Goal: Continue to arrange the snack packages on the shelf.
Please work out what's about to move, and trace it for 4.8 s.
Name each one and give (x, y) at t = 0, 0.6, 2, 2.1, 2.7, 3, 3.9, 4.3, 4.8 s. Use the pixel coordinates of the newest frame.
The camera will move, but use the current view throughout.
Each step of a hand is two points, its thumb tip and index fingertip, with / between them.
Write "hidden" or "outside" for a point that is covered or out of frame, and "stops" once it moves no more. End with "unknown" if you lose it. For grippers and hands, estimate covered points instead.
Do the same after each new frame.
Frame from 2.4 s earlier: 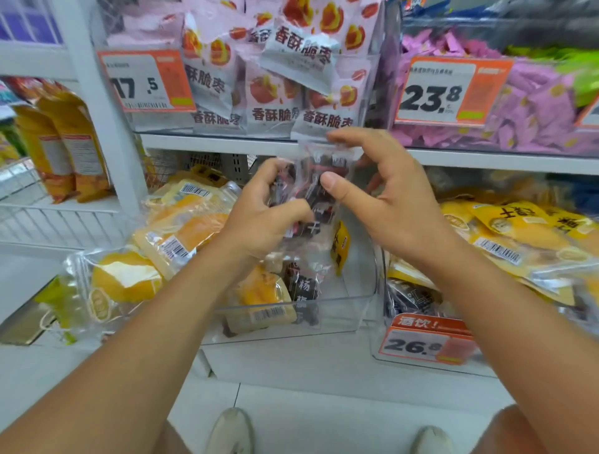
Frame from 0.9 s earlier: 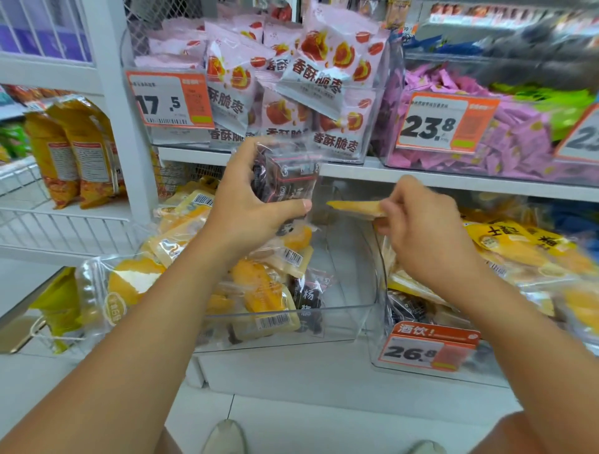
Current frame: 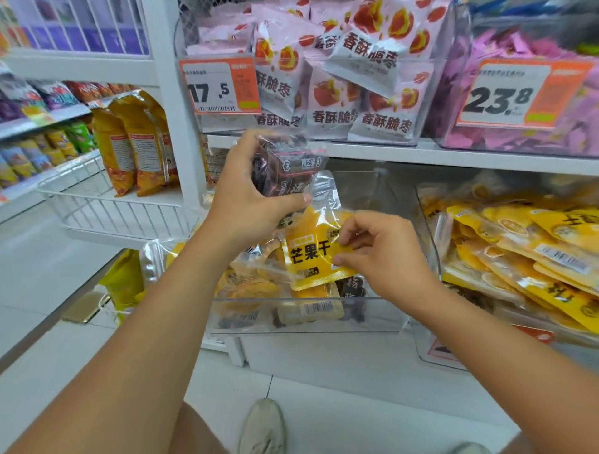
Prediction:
bunch of dark dried plum packets: (288, 170) (287, 159) (372, 178) (368, 177) (330, 164) (340, 183) (327, 200) (329, 198) (312, 193)
yellow dried mango pouch: (314, 239) (339, 233) hidden hidden hidden hidden hidden hidden hidden
dark dried plum packet: hidden hidden (414, 192) (410, 197) (366, 203) (365, 205) (356, 208) (358, 209) hidden
left hand: (313, 198)/(289, 140) (315, 180)/(286, 129) (403, 198)/(390, 149) (389, 187)/(385, 152) (343, 172)/(338, 151) (352, 193)/(351, 167) (336, 198)/(328, 177) (338, 196)/(331, 175) (336, 219)/(328, 187)
right hand: (331, 261)/(338, 245) (365, 246)/(355, 240) (413, 197)/(426, 180) (423, 195)/(432, 180) (389, 200)/(378, 197) (387, 211)/(381, 193) (362, 184)/(358, 193) (374, 200)/(370, 197) (352, 211)/(372, 197)

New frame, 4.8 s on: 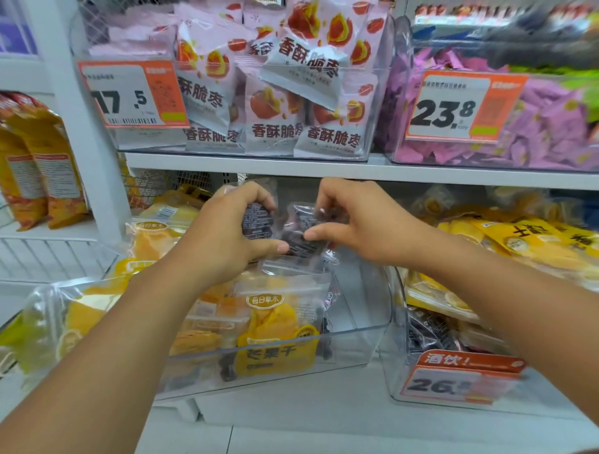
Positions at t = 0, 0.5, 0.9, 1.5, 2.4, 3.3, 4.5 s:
bunch of dark dried plum packets: (257, 217) (261, 226) (261, 227) (256, 224) (263, 221) (315, 243) (320, 254)
dark dried plum packet: (304, 230) (311, 228) (314, 232) (304, 229) (310, 242) hidden hidden
left hand: (287, 245)/(276, 209) (277, 254)/(279, 212) (275, 254)/(278, 213) (271, 252)/(273, 211) (274, 253)/(266, 167) (288, 278)/(275, 281) (285, 276)/(270, 280)
right hand: (305, 235)/(325, 218) (337, 213)/(321, 209) (321, 207)/(321, 217) (325, 266)/(331, 257) (299, 235)/(281, 215) (325, 248)/(331, 233) (304, 252)/(309, 236)

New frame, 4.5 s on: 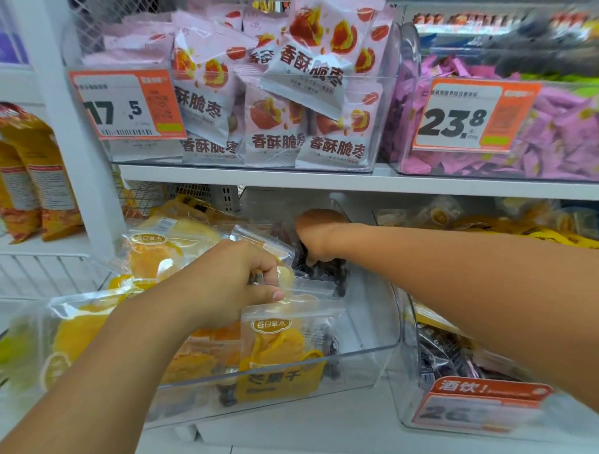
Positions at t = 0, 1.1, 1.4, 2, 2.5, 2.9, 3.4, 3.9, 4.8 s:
bunch of dark dried plum packets: (323, 267) (327, 272) (333, 276) (316, 263) (314, 254) (314, 260) (316, 251) stops
pile of yellow dried mango pouches: (530, 258) (530, 258) (530, 258) (530, 258) (530, 258) (530, 258) (530, 258) (530, 258) (549, 275)
left hand: (287, 294)/(272, 299) (279, 295)/(264, 296) (278, 296)/(262, 297) (279, 294)/(264, 298) (280, 295)/(265, 299) (280, 294)/(265, 298) (285, 292)/(291, 278) (467, 332)/(450, 327) (443, 285)/(441, 288)
right hand: (306, 265)/(311, 248) (281, 244)/(283, 245) (294, 257)/(287, 263) (341, 283)/(334, 265) (329, 234)/(318, 221) (307, 244)/(304, 234) (327, 252)/(322, 234) (488, 335)/(492, 351) (486, 368)/(468, 249)

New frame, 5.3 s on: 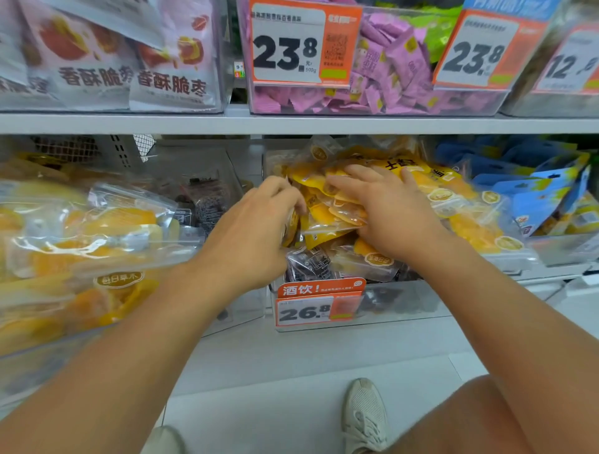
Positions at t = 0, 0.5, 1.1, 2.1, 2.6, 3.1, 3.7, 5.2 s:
pink-trimmed dark plum packets: (307, 265) (304, 264) (325, 274) (300, 192) (276, 157) (224, 186) (236, 184) (204, 216)
pile of yellow dried mango pouches: (370, 197) (404, 193) stops
left hand: (285, 255)/(307, 215) (299, 263)/(272, 272) (305, 293)/(312, 290) (327, 221)/(325, 177) (290, 200)/(257, 119) (235, 242)/(205, 141) (200, 248)/(180, 175) (175, 275)/(156, 241)
right hand: (366, 221)/(328, 172) (312, 264)/(279, 245) (301, 279)/(290, 264) (311, 192)/(305, 159) (258, 183)/(259, 151) (241, 196)/(240, 160) (233, 212)/(241, 152) (227, 212)/(203, 198)

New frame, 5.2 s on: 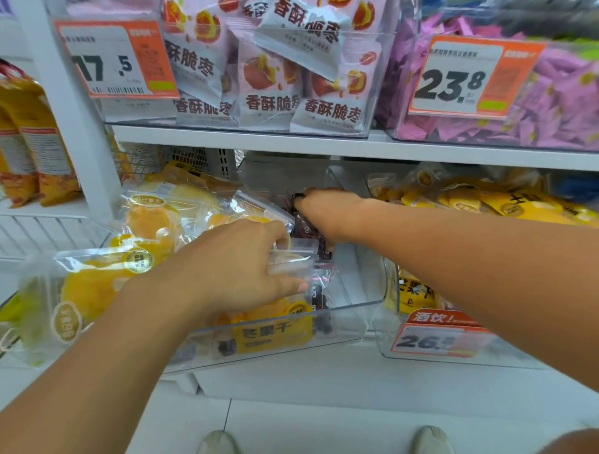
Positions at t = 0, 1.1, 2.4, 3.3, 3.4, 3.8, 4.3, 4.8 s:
pink-trimmed dark plum packets: (311, 229) (324, 235) (324, 235) (324, 235) (324, 235) (324, 235) hidden hidden
clear plum packets with barcode: hidden hidden (521, 293) (530, 277) (528, 275) (498, 233) (378, 190) (314, 178)
pile of yellow dried mango pouches: (487, 206) (487, 206) (518, 222) (525, 228) stops
left hand: (311, 284)/(288, 249) (489, 297)/(473, 253) (471, 242)/(468, 239) (468, 254)/(487, 267) (486, 226)/(502, 251) (509, 257)/(502, 214) (386, 210)/(390, 177) (318, 186)/(312, 174)
right hand: (331, 228)/(309, 212) (534, 308)/(540, 286) (522, 308)/(512, 273) (543, 276)/(550, 270) (535, 271)/(541, 266) (518, 231)/(505, 226) (389, 224)/(399, 195) (353, 221)/(333, 216)

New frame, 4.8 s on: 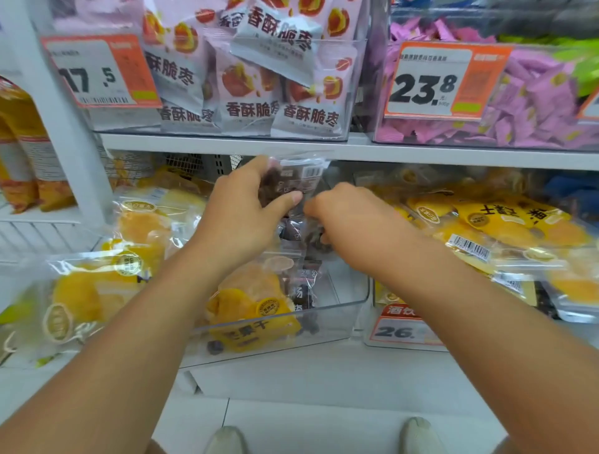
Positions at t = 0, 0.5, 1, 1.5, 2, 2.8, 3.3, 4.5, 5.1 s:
clear plum packets with barcode: (293, 183) (297, 194) (345, 205) (332, 229) (306, 254) (321, 264) stops
pile of yellow dried mango pouches: (487, 229) (487, 229) (487, 229) (487, 229) (487, 229) (487, 229) (487, 229) (513, 227) (494, 222)
left hand: (299, 189)/(293, 178) (307, 214)/(303, 199) (315, 274)/(310, 260) (288, 272)/(271, 257) (299, 276)/(281, 261) (322, 279)/(300, 236) (484, 305)/(451, 305) (512, 301)/(496, 276) (526, 289)/(551, 238)
right hand: (336, 223)/(316, 218) (305, 226)/(324, 169) (334, 234)/(344, 197) (332, 238)/(330, 216) (320, 253)/(317, 246) (326, 244)/(306, 225) (547, 309)/(515, 312) (552, 311)/(550, 272) (546, 308)/(570, 291)

